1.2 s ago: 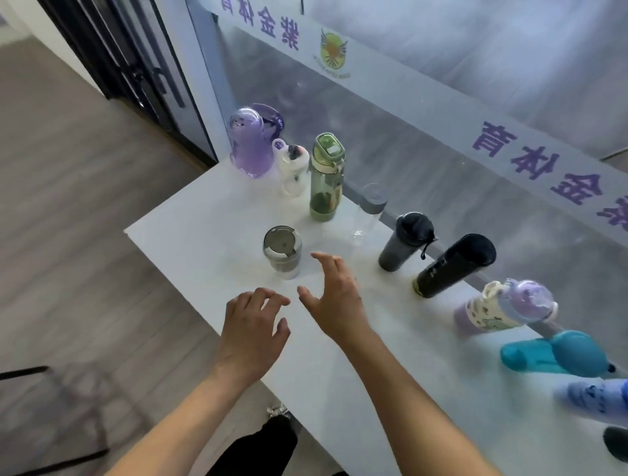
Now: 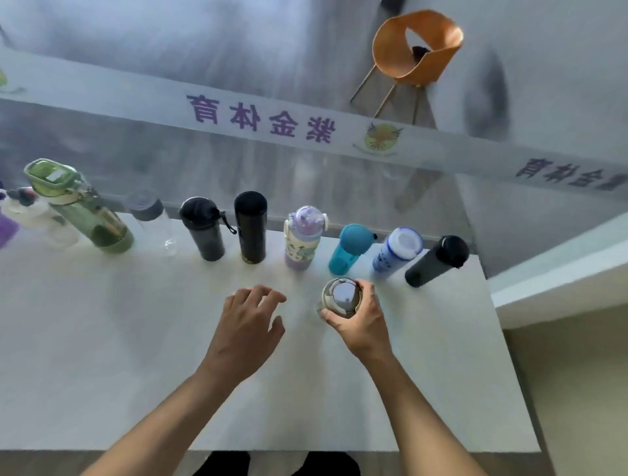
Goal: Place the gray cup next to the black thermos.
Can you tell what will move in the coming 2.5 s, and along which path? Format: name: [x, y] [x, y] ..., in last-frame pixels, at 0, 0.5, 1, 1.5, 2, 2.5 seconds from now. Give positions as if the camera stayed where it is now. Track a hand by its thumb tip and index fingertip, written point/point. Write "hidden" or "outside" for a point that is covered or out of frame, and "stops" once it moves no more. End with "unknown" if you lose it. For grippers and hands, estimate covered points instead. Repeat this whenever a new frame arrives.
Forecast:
gray lidded cup: [339, 299] [467, 307] [489, 269] [489, 263] [486, 265] [488, 270]
left hand: [276, 320]/[281, 302] [399, 332]/[400, 316] [417, 330]/[415, 316] [420, 312]/[417, 298] [412, 303]/[408, 286] [409, 305]/[406, 288]
right hand: [320, 311]/[350, 282] [447, 317]/[472, 294] [475, 274]/[496, 254] [475, 269]/[498, 248] [478, 266]/[496, 240] [481, 264]/[507, 239]

